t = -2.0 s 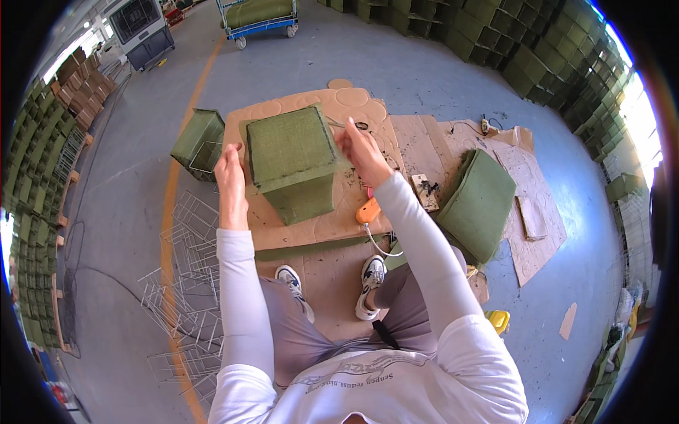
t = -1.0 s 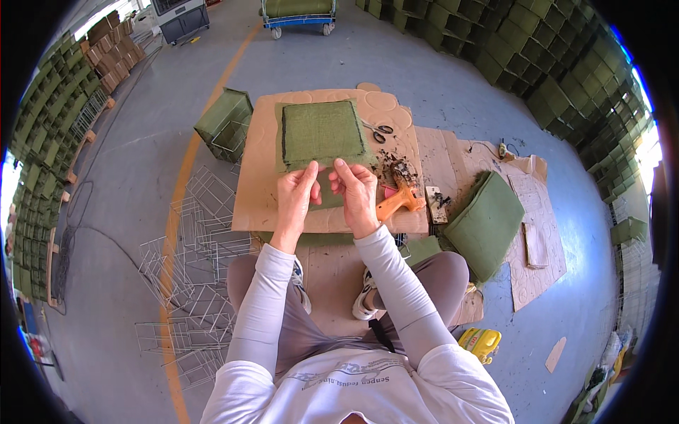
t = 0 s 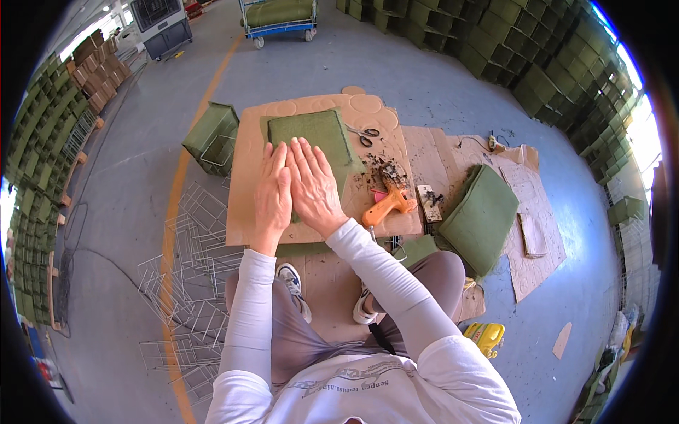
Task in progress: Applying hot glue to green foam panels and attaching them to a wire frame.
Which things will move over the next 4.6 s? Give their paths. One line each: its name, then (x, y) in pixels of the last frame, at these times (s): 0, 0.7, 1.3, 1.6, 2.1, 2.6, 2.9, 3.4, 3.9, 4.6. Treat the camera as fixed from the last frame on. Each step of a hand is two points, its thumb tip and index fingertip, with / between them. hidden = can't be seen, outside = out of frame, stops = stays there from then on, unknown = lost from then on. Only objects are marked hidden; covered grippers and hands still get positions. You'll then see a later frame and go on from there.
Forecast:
green mesh-covered box: (311, 157) (305, 163) (307, 160) (307, 168) (317, 162) (348, 162) (336, 152) (209, 115) (199, 120) (195, 121)
left hand: (284, 165)/(283, 145) (297, 172)/(282, 145) (275, 148)/(272, 132) (295, 114)/(290, 110) (286, 140)/(290, 131) (309, 174)/(313, 176) (288, 153)/(302, 154) (180, 133)/(186, 132) (181, 134)/(185, 138) (193, 140)/(192, 144)
right hand: (286, 174)/(290, 142) (339, 136)/(343, 120) (326, 100)/(336, 87) (295, 125)/(302, 104) (300, 147)/(311, 112) (369, 140)/(383, 112) (374, 135)/(389, 116) (372, 171)/(371, 152) (377, 185)/(375, 169) (370, 191)/(366, 175)

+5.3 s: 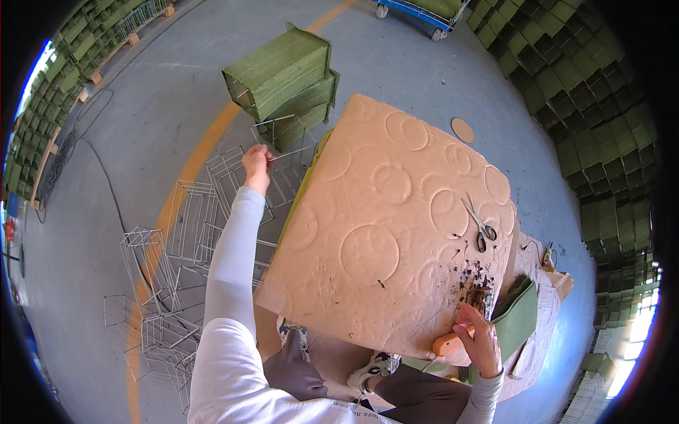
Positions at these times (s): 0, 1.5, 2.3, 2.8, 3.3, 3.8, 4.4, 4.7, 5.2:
green mesh-covered box: (278, 72) (278, 72) (251, 71) (397, 366) (385, 411) (371, 400) (122, 167) (189, 71) (287, 67)
rectangular wire frame: (286, 154) (382, 234) stops
left hand: (265, 145)/(264, 144) (295, 131)/(293, 127) (199, 23)/(200, 31) (192, 419)/(257, 375) (320, 413)/(333, 401) (301, 401)/(316, 390) unknown
right hand: (458, 328)/(465, 306) (460, 359)/(471, 339) (457, 344)/(465, 325) outside outside/(412, 413) (381, 416)/(402, 405) (489, 407)/(491, 403) (475, 381)/(475, 378) (472, 365)/(473, 360)

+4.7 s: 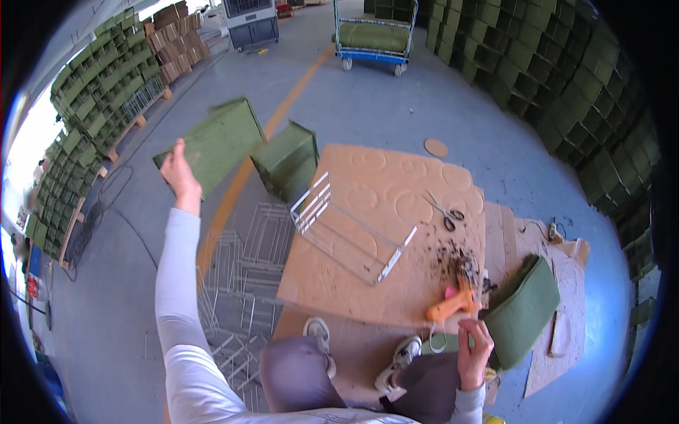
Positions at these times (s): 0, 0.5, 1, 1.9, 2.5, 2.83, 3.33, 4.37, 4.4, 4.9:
green mesh-covered box: (212, 146) (275, 133) (280, 134) (273, 134) stops
rectangular wire frame: (352, 228) (352, 228) (352, 228) (352, 228) (379, 253) stops
left hand: (178, 140)/(183, 143) (246, 137)/(251, 137) (249, 145)/(252, 148) (245, 150)/(246, 157) (329, 246)/(330, 248) (325, 244)/(327, 241) (290, 242)/(284, 226) (268, 234)/(265, 228) (269, 234)/(267, 227) (279, 232)/(279, 227)
right hand: (466, 329)/(465, 326) (458, 315)/(458, 311) (448, 322)/(448, 317) (443, 337)/(446, 335) (443, 304)/(449, 294) (441, 295)/(449, 277) (497, 357)/(499, 357) (487, 319)/(499, 323) (486, 320)/(498, 323) (487, 320)/(489, 320)

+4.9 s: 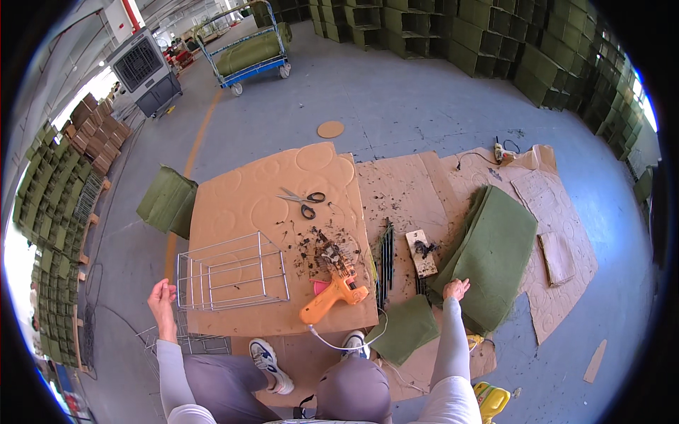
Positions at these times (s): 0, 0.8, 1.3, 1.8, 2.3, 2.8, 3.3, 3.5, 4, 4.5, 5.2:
green mesh sheet: (490, 254) (523, 235) (611, 297) (564, 296) (570, 296) (423, 53) (238, 268) (219, 245) (227, 262) (219, 272) (232, 270)
left hand: (164, 284)/(167, 280) (153, 284)/(156, 278) (154, 272)/(157, 265) (145, 283)/(150, 273) outside/(418, 326) (231, 303)/(267, 225) (140, 294)/(138, 265) (150, 253)/(152, 231) (174, 236)/(184, 233) (179, 255)/(185, 251) (185, 240)/(192, 243)
right hand: (450, 282)/(453, 282) (570, 245)/(569, 245) unknown

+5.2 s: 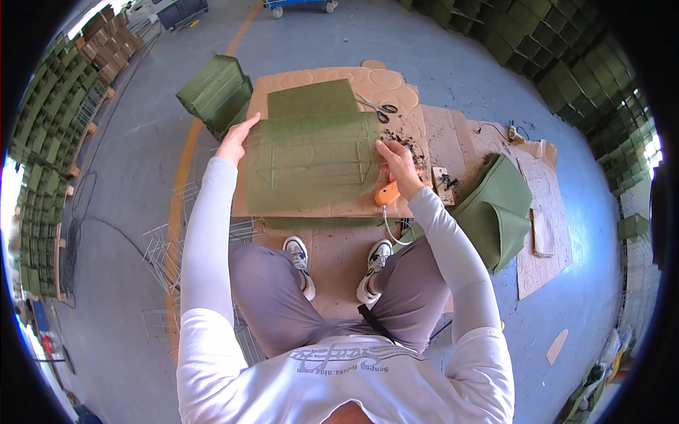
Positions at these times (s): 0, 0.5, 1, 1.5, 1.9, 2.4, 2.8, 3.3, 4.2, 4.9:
left hand: (260, 114)/(262, 121) (258, 112)/(259, 114) (243, 127)/(253, 136) (253, 131)/(253, 134) (255, 125)/(256, 127) (247, 140)/(245, 143) (297, 201)/(302, 206) (295, 214)/(294, 213) (240, 176)/(246, 184) (256, 140)/(255, 143)
right hand: (379, 143)/(376, 148) (367, 109)/(363, 112) (388, 109)/(380, 121) (374, 122)/(372, 126) (372, 122)/(372, 128) (367, 138)/(368, 142) (368, 137)/(367, 142) (366, 134)/(364, 136) (367, 132)/(365, 134) (369, 121)/(372, 131)

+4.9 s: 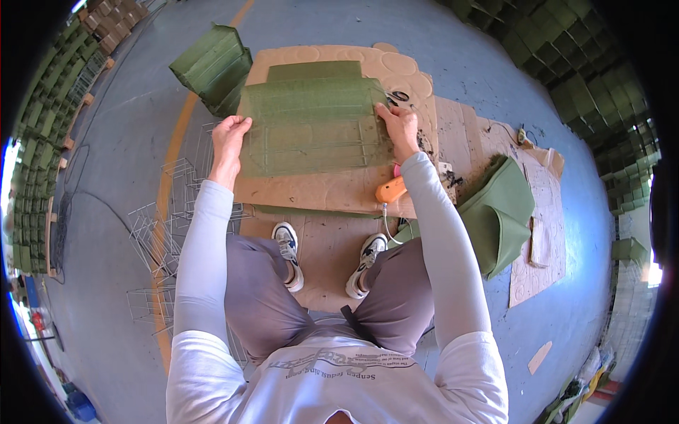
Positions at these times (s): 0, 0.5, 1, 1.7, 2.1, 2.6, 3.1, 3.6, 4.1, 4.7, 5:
orange hot glue gun: (394, 188) (394, 188) (394, 188) (394, 188) (394, 188) (394, 188) (394, 188) (394, 188) (413, 182) (438, 179) (440, 189)
left hand: (251, 117)/(249, 121) (248, 112)/(247, 117) (257, 87)/(259, 95) (258, 89)/(260, 90) (256, 83)/(259, 88) (247, 107)/(235, 107) (255, 114)/(252, 120) (256, 113)/(255, 116) (253, 117)/(250, 122) (257, 119)/(245, 115) (262, 125)/(255, 126)
right hand: (378, 107)/(381, 117) (376, 100)/(378, 113) (372, 102)/(374, 111) (390, 96)/(381, 108) (379, 107)/(375, 115) (378, 106)/(376, 115) (380, 107)/(378, 116) (394, 109)/(390, 117) (398, 190)/(411, 197) (424, 176)/(425, 172) (413, 190)/(423, 161)

